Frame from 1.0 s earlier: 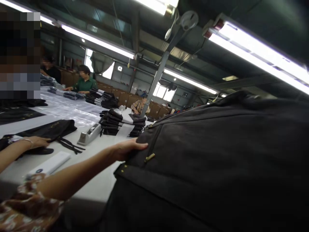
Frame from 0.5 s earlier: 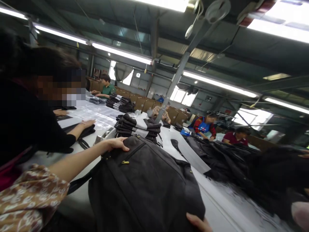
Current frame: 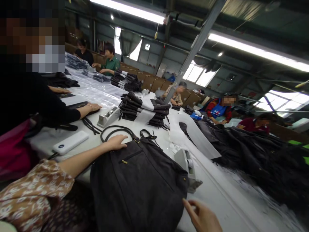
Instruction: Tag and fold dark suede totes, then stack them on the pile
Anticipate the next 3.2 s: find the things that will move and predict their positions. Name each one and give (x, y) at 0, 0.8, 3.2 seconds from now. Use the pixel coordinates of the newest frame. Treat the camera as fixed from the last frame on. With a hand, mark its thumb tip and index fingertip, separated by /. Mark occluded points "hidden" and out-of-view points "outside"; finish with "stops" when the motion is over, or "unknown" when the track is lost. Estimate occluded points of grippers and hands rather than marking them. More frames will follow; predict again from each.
dark suede tote bag: (140, 187) (137, 183) (126, 160)
left hand: (128, 146)/(128, 140) (106, 164)/(107, 161) (95, 140)/(94, 140)

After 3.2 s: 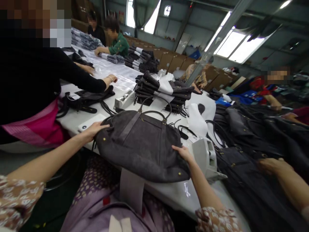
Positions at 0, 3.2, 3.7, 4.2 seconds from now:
dark suede tote bag: (142, 146) (147, 144) (147, 139) (144, 133)
right hand: (173, 146)/(173, 145) (165, 111)/(163, 109) (164, 100)/(165, 97) (155, 101)/(154, 100)

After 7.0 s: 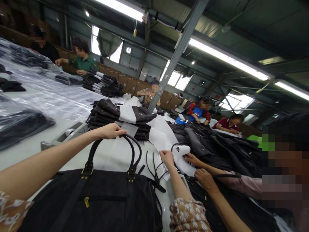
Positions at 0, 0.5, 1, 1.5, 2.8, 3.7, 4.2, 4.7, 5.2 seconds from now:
dark suede tote bag: (99, 206) (100, 204) (100, 200) (101, 201) (102, 202) (101, 199) (101, 198) (101, 194) (102, 194)
small white wrapping strip: (162, 159) (137, 174) (123, 151) (134, 131) (133, 131) (131, 129) (131, 128) (129, 125) (127, 120)
left hand: (127, 132)/(118, 138) (130, 129)/(121, 136) (129, 133)/(125, 137) (132, 133)/(130, 133) (135, 127)/(134, 129) (134, 128)/(132, 126) (132, 124)/(133, 124) (132, 120)/(131, 121) (130, 111)/(130, 113)
right hand: (172, 152)/(168, 156) (128, 156)/(129, 159) (123, 136)/(124, 138) (133, 137)/(131, 137) (133, 127)/(132, 131) (131, 126)/(130, 129) (134, 128)/(131, 129) (130, 124)/(127, 123) (126, 131)/(123, 125)

